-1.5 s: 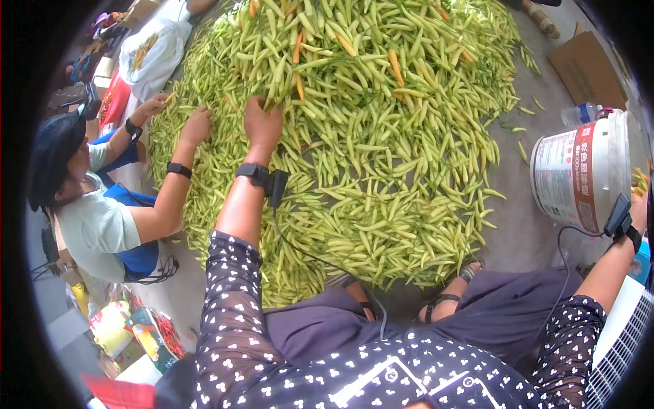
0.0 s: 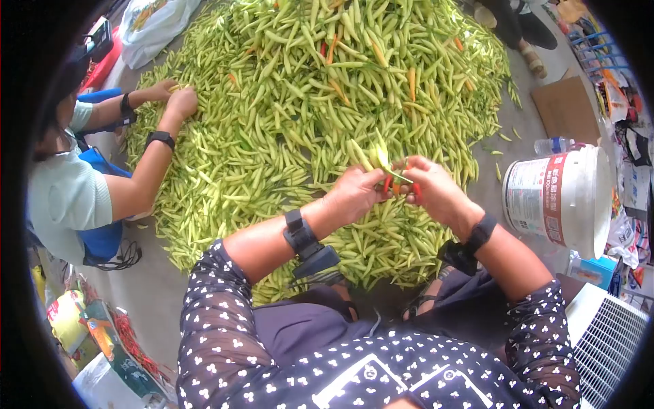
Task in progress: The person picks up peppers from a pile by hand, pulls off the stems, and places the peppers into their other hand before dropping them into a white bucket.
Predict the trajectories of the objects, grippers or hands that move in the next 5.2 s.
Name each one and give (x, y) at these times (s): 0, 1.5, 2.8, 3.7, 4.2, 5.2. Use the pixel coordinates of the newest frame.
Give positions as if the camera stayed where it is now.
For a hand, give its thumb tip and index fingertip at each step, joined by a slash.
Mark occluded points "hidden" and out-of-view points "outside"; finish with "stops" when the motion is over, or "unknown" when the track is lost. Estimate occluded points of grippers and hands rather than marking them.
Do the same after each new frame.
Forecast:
bunch of orange, red and yellow peppers: (396, 184) (485, 198) (452, 205) (451, 203) (452, 204) (442, 214)
left hand: (389, 167)/(401, 165) (397, 153)/(389, 141) (302, 109)/(307, 103) (335, 160)/(342, 144) (326, 133)/(326, 129) (379, 176)/(371, 185)
right hand: (403, 170)/(397, 165) (482, 178)/(480, 185) (457, 188)/(449, 188) (452, 183)/(445, 181) (452, 185)/(445, 181) (438, 198)/(431, 193)

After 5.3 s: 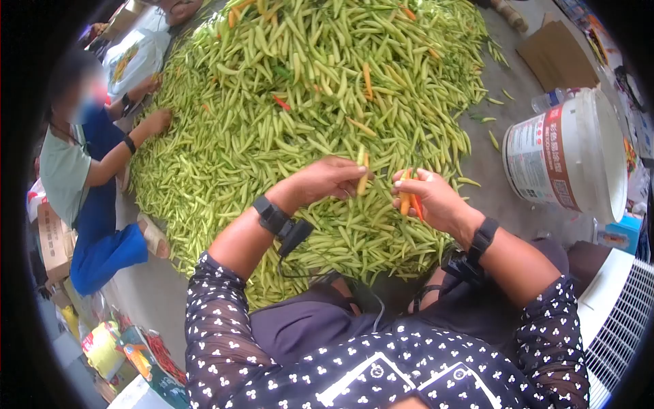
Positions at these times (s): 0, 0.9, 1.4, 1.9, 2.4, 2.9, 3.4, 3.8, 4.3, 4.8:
bunch of orange, red and yellow peppers: (410, 197) (428, 187) (419, 189) (415, 192) (422, 188) (417, 194) (414, 184) (409, 188) (404, 183) (400, 181)
yellow pepper: (363, 174) (418, 181) hidden hidden hidden hidden hidden hidden hidden hidden
left hand: (364, 170)/(366, 184) (352, 137)/(355, 134) (389, 161)/(382, 160) (319, 130)/(315, 124) (340, 115)/(328, 108) (375, 166)/(373, 169) (295, 172)/(289, 155) (271, 165)/(263, 142) (240, 153)/(250, 133) (260, 159)/(265, 151)
right hand: (397, 182)/(395, 179) (429, 161)/(424, 165) (415, 166)/(414, 169) (410, 170)/(410, 172) (417, 163)/(419, 171) (408, 168)/(406, 168) (405, 165)/(408, 174) (399, 166)/(404, 176) (395, 162)/(397, 170) (388, 164)/(392, 171)

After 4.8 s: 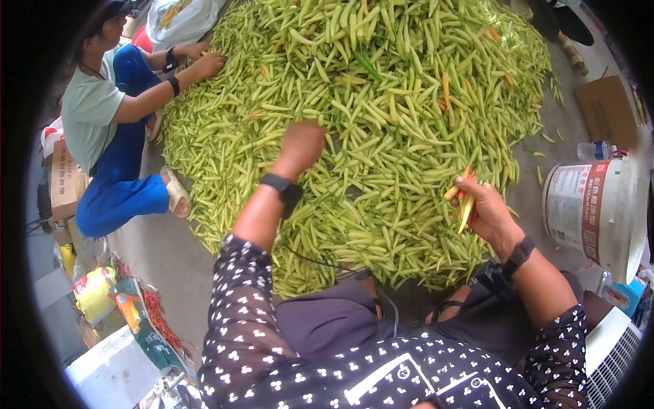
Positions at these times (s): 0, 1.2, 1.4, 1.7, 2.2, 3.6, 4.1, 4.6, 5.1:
bunch of orange, red and yellow peppers: (464, 199) (462, 207) (462, 203) (462, 202) (458, 204) (445, 205) (461, 204) (462, 202) (458, 206)
left hand: (317, 138)/(324, 132) (333, 110)/(318, 95) (340, 132)/(328, 111) (314, 113)/(308, 111) (397, 162)/(394, 168) (419, 175)/(423, 168) (364, 157)/(362, 117) (252, 201)/(242, 180) (297, 119)/(272, 90)
right hand: (458, 180)/(459, 187) (458, 188)/(453, 189) (458, 185)/(452, 187) (457, 184)/(454, 187) (453, 186)/(445, 183) (443, 188)/(436, 191) (461, 181)/(454, 183) (463, 179)/(457, 182) (460, 184)/(456, 185)

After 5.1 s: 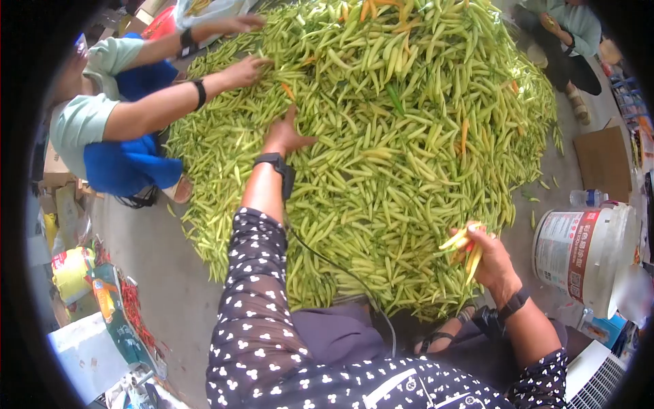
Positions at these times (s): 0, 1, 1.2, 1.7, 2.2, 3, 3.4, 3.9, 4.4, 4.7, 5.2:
bunch of orange, red and yellow peppers: (466, 247) (474, 249) (479, 251) (480, 252) (479, 252) (476, 252) (475, 248) (478, 251) (479, 252) (475, 255) (472, 238)
small handful of orange peppers: hidden (333, 133) (329, 141) (335, 143) (354, 146) (362, 170) (336, 142) (337, 134) (373, 197) (372, 208) (428, 186)
left hand: (315, 139)/(294, 104) (326, 126)/(333, 118) (320, 140)/(322, 131) (342, 150)/(335, 153) (365, 154)/(361, 157) (364, 173)/(362, 163) (342, 145)/(349, 141) (334, 139)/(334, 128) (364, 202)/(372, 198) (362, 211)/(370, 207) (439, 195)/(442, 194)
right hand: (471, 228)/(467, 228) (479, 230)/(474, 229) (485, 230)/(479, 231) (486, 232)/(478, 233) (484, 232)/(477, 233) (481, 231)/(473, 231) (480, 229)/(473, 230) (483, 233)/(475, 233) (484, 232)/(475, 232) (480, 237)/(472, 236) (478, 220)/(473, 220)

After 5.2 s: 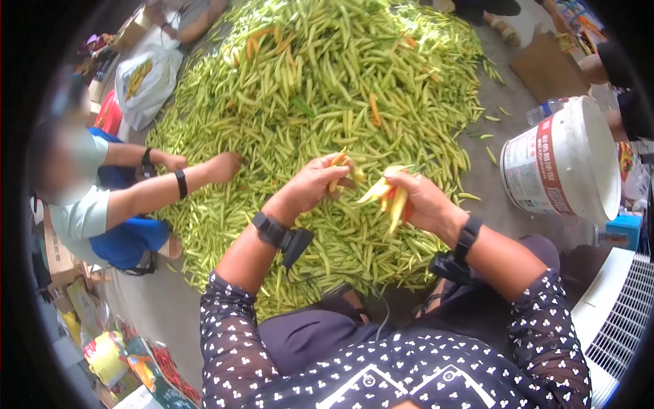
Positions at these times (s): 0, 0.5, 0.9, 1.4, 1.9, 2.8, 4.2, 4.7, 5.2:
bunch of orange, red and yellow peppers: (390, 194) (408, 152) (416, 130) (499, 115) hidden hidden hidden hidden hidden
small handful of orange peppers: (339, 167) (389, 101) hidden hidden hidden hidden hidden hidden hidden
small bunch of orange and pale peppers: hidden hidden hidden hidden hidden hidden (378, 194) (394, 194) (387, 201)
left hand: (350, 169)/(355, 168) (398, 110)/(403, 108) (398, 87)/(402, 87) (480, 69)/(455, 64) (295, 86)/(295, 88) (270, 191)/(275, 186) (271, 215)/(278, 211) (256, 208)/(250, 207) (386, 202)/(381, 185)
right hand: (389, 176)/(384, 177) (411, 119)/(397, 117) (422, 106)/(402, 95) (500, 104)/(494, 90) (606, 126)/(609, 124) (381, 202)/(379, 200) (378, 204)/(373, 204) (391, 200)/(390, 207) (388, 192)/(382, 197)

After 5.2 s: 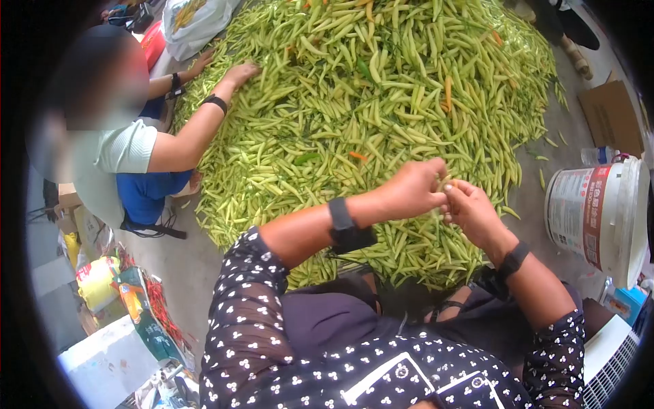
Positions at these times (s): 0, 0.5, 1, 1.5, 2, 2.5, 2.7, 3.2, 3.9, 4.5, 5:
small bunch of orange and pale peppers: (446, 194) (455, 188) (448, 186) (440, 213) (465, 207) (449, 197) (452, 196) (455, 195) (457, 199) (432, 210) (444, 204)
red-orange pepper: (357, 155) (357, 155) (373, 138) (456, 200) (469, 212) hidden hidden hidden hidden hidden hidden
dark green pepper: (306, 158) (306, 158) (306, 158) (306, 158) (306, 158) (306, 158) (306, 158) (306, 158) (298, 161) (345, 160) (433, 186)
left hand: (445, 196)/(444, 176) (413, 168)/(415, 157) (371, 146)/(366, 147) (449, 198)/(452, 193) (385, 148)/(374, 138) (443, 199)/(433, 194) (419, 184)/(415, 160) (276, 206)/(268, 172) (296, 166)/(299, 160) (354, 158)/(361, 150) (340, 136)/(343, 129)
right hand: (448, 186)/(440, 188) (450, 177)/(446, 180) (450, 175)/(436, 172) (453, 174)/(441, 183) (454, 183)/(448, 189) (443, 187)/(440, 194) (455, 173)/(449, 185) (454, 168)/(446, 180) (456, 172)/(450, 185) (428, 186)/(420, 189) (435, 174)/(432, 184)

